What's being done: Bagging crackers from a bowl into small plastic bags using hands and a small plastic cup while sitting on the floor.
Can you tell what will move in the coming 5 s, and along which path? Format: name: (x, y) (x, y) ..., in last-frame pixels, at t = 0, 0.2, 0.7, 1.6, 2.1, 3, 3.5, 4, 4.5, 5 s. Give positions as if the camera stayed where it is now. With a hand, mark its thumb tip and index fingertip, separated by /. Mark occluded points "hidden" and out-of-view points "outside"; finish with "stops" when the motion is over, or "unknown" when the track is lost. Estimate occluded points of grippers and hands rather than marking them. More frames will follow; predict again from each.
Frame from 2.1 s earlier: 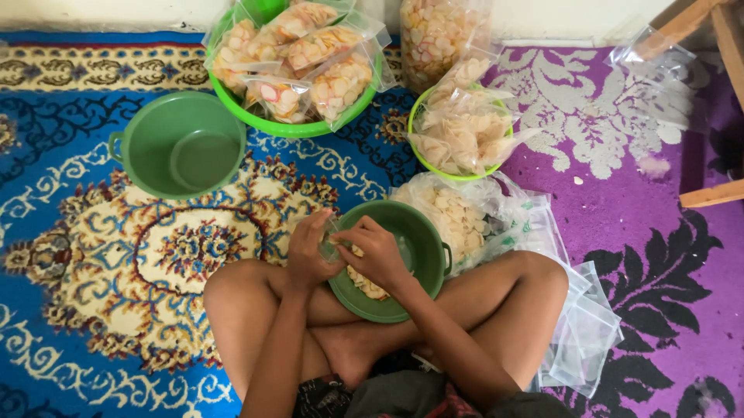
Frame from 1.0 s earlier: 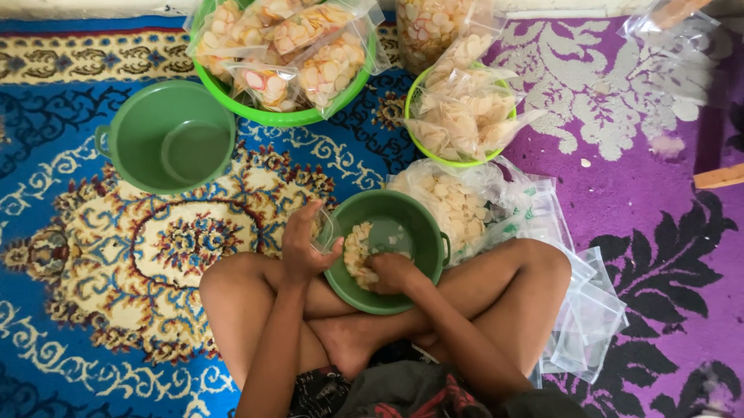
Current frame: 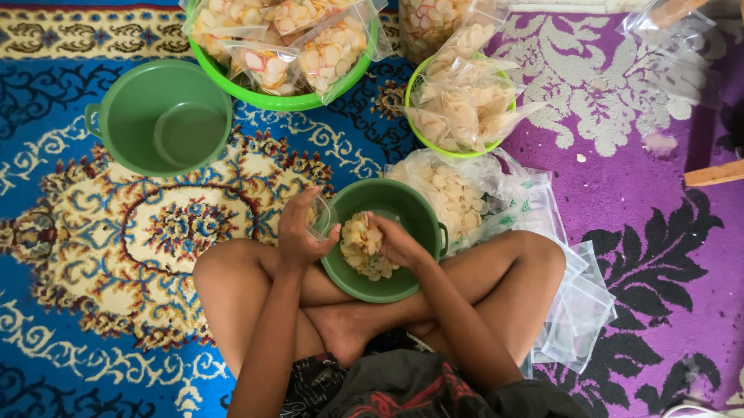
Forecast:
handful of crackers: (364, 236) (370, 229) (368, 229) (363, 248) (369, 245) (370, 244) (369, 244) (368, 245) (363, 239) (373, 214)
right hand: (367, 209)/(356, 224) (375, 203)/(362, 217) (376, 220)/(358, 207) (360, 249)/(348, 230) (385, 223)/(376, 211) (367, 223)/(368, 210) (379, 224)/(373, 214) (375, 222)/(372, 217) (359, 253)/(358, 246) (368, 220)/(369, 211)

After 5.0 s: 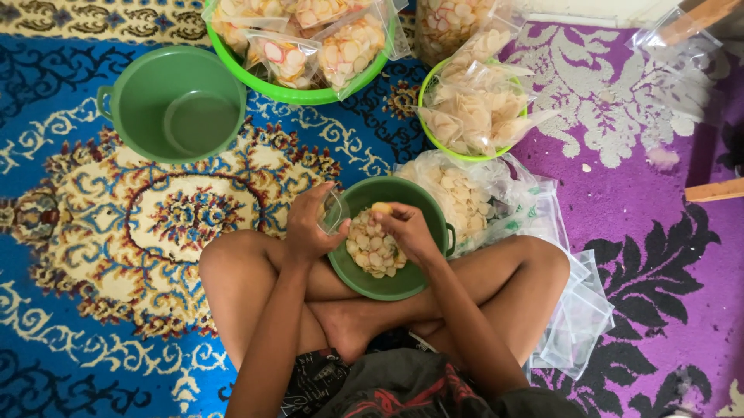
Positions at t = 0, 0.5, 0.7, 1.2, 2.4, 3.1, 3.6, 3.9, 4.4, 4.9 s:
handful of crackers: (380, 211) (340, 211) (371, 250) (367, 249) (375, 257) (388, 233) (383, 248) (384, 248) (382, 240) (375, 243)
right hand: (375, 217)/(376, 209) (336, 222)/(331, 199) (348, 203)/(343, 191) (359, 255)/(356, 231) (360, 238)/(366, 259) (391, 205)/(370, 210) (389, 239)/(388, 231) (403, 241)/(403, 232) (379, 264)/(384, 252) (363, 268)/(360, 239)

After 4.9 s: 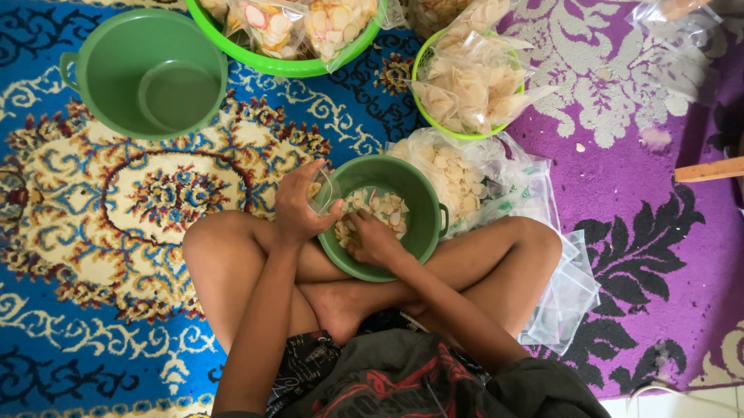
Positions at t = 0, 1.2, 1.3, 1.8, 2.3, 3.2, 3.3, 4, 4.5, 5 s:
small clear plastic bag: (321, 190) (320, 191) (320, 191) (324, 191) (316, 184) (314, 181) (296, 177) (239, 184) (260, 182) (283, 182)
handful of crackers: (363, 223) (360, 221) (363, 220) (370, 193) (329, 174) (366, 224) stops
left hand: (344, 201)/(324, 162) (342, 199)/(323, 161) (341, 199)/(323, 161) (347, 201)/(320, 157) (347, 200)/(306, 150) (346, 191)/(289, 144) (325, 183)/(266, 140) (264, 179)/(208, 163) (282, 179)/(239, 156) (305, 179)/(273, 153)
right hand: (350, 249)/(347, 219) (363, 222)/(357, 209) (369, 219)/(358, 207) (375, 188)/(362, 179) (323, 177)/(310, 163) (311, 169)/(309, 150) (322, 152)/(322, 149) (286, 158)/(289, 159) (350, 167)/(345, 160) (392, 197)/(388, 180)

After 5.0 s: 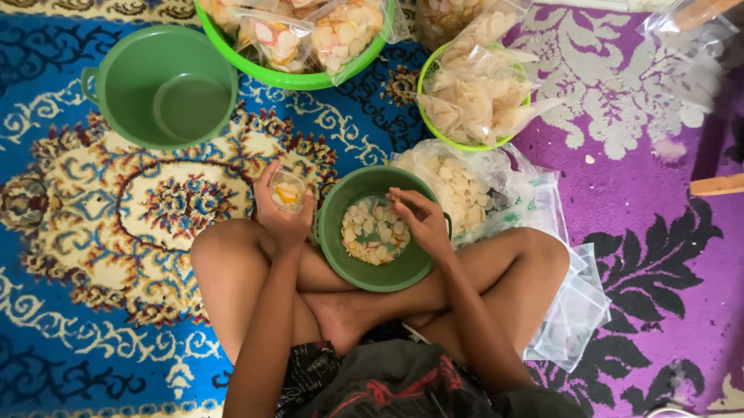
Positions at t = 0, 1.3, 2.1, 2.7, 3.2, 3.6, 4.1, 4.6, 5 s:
small clear plastic bag: (287, 192) (289, 190) (293, 193) (316, 201) stops
left hand: (309, 189)/(278, 164) (310, 190)/(282, 164) (314, 191)/(287, 165) (341, 201)/(314, 168) stops
right hand: (395, 207)/(391, 191) (376, 264)/(370, 245) (359, 268)/(360, 261) (335, 206)/(331, 191) (392, 202)/(389, 188) (402, 246)/(405, 225) (388, 239)/(389, 232) (372, 235)/(370, 212) (355, 240)/(355, 212)

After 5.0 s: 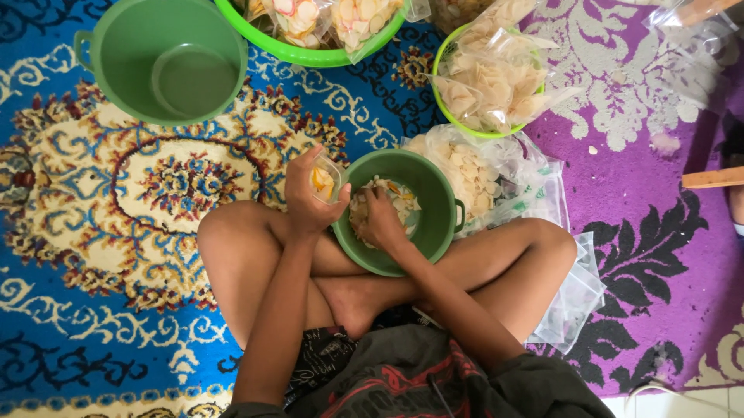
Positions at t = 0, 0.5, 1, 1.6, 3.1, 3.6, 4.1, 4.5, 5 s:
handful of crackers: (374, 211) (374, 218) (371, 228) (371, 233) (381, 214) (381, 213) (383, 212) (379, 208) (384, 193)
right hand: (358, 222)/(359, 193) (370, 219)/(365, 210) (378, 246)/(371, 231) (372, 246)/(367, 237) (402, 190)/(396, 181) (409, 219)/(398, 202) (400, 211)/(398, 210) (377, 201)/(381, 194) (383, 198)/(386, 192)

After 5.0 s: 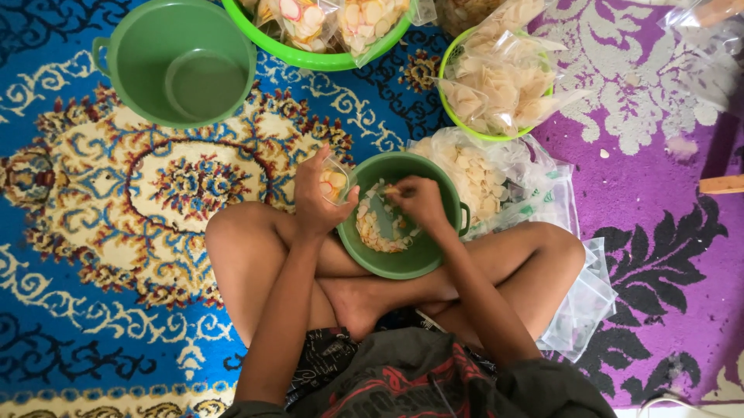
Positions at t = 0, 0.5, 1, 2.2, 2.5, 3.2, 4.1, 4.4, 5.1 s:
handful of crackers: (391, 195) (404, 181) (405, 192) (379, 216) (380, 218) (388, 217) stops
right hand: (390, 200)/(393, 194) (400, 182)/(403, 174) (402, 197)/(405, 188) (373, 199)/(377, 195) (361, 218)/(363, 214) (416, 188)/(420, 183) (411, 207)/(410, 210) (406, 201)/(406, 200) (400, 200)/(396, 196)

